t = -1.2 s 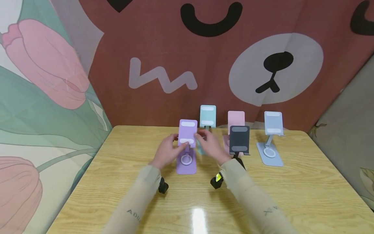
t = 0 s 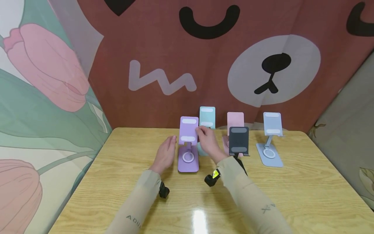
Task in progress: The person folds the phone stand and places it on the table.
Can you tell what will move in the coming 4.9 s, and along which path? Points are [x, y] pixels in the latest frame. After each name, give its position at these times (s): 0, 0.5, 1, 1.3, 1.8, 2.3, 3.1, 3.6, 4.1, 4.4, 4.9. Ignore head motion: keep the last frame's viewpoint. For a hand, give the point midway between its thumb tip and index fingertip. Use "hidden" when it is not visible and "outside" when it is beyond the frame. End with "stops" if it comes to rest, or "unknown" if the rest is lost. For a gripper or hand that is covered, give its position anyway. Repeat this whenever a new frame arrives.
purple phone stand: [188, 141] [189, 135] [192, 133] [192, 135] [192, 134] [197, 134] [199, 135] stops
left hand: [177, 137] [179, 139] [185, 143] [186, 147] [187, 146] [191, 146] [192, 147] [191, 148] [191, 147] [192, 146] [191, 142]
right hand: [197, 130] [200, 122] [202, 119] [202, 121] [203, 120] [206, 118] [205, 117] [204, 118] [205, 120] [205, 122] [203, 123]

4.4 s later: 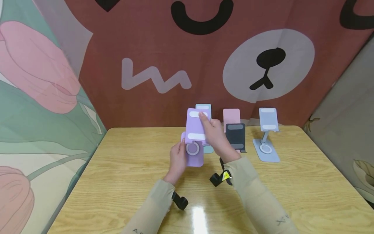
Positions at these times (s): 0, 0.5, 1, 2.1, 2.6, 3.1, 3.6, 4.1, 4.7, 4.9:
left hand: [188, 145] [188, 140] [187, 139] [187, 138] [187, 138] [187, 135] [185, 131] [191, 135] stops
right hand: [201, 120] [199, 121] [196, 125] [196, 133] [196, 132] [202, 129] [200, 131] stops

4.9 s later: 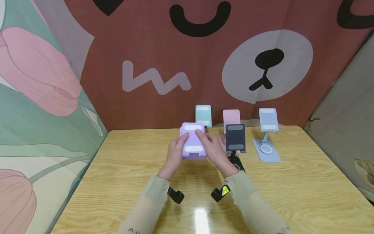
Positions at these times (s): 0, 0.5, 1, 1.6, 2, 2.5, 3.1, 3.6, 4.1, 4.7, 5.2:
purple phone stand: [193, 141] [191, 142] [191, 143] [191, 144] [192, 143] [189, 141] [174, 139] [153, 141] [140, 147] [131, 150] [127, 155]
left hand: [190, 137] [189, 138] [189, 138] [189, 139] [189, 139] [185, 137] [170, 136] [148, 137] [135, 143] [124, 147] [119, 151]
right hand: [199, 133] [198, 134] [197, 137] [198, 138] [198, 138] [204, 133] [222, 126] [239, 121] [246, 124] [242, 129] [243, 129]

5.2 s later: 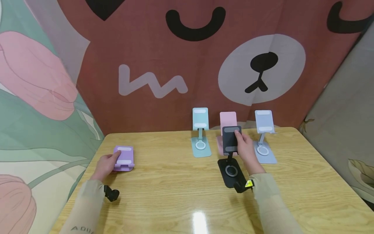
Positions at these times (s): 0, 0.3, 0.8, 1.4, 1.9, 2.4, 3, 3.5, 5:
black phone stand: [231, 155] [231, 155] [228, 153] [223, 149] [215, 145] [211, 144] [204, 143] [197, 141] [188, 144]
left hand: [116, 154] [116, 156] [116, 159] [114, 156] [126, 146] [146, 143] [161, 143] [171, 145] [186, 151]
right hand: [239, 131] [238, 131] [237, 129] [234, 125] [229, 120] [225, 120] [220, 117] [215, 115] [203, 119]

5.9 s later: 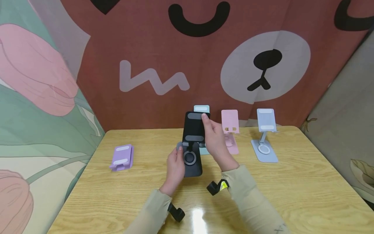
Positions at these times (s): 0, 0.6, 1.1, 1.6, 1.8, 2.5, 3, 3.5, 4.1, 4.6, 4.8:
black phone stand: [193, 143] [192, 143] [191, 146] [189, 148] [189, 149] stops
left hand: [185, 149] [185, 149] [182, 149] [182, 146] [182, 145] [180, 142] [180, 141] [181, 141] [188, 140] stops
right hand: [201, 120] [201, 121] [199, 127] [197, 132] [195, 134] [192, 142] [192, 144] [192, 144] [194, 142] [199, 136] [197, 138]

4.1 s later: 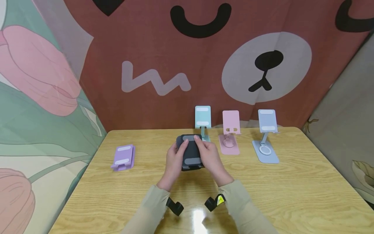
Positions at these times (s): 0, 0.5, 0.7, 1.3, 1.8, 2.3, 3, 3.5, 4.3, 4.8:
black phone stand: [191, 153] [191, 152] [191, 152] [191, 153] [191, 153] [191, 154] [190, 154] [190, 154] [172, 151] [158, 151]
left hand: [189, 140] [188, 141] [188, 140] [188, 141] [188, 141] [188, 142] [188, 142] [186, 145] [169, 143] [155, 144]
right hand: [195, 142] [200, 136] [198, 138] [196, 142] [196, 143] [196, 144] [196, 145] [197, 145] [218, 135] [236, 131]

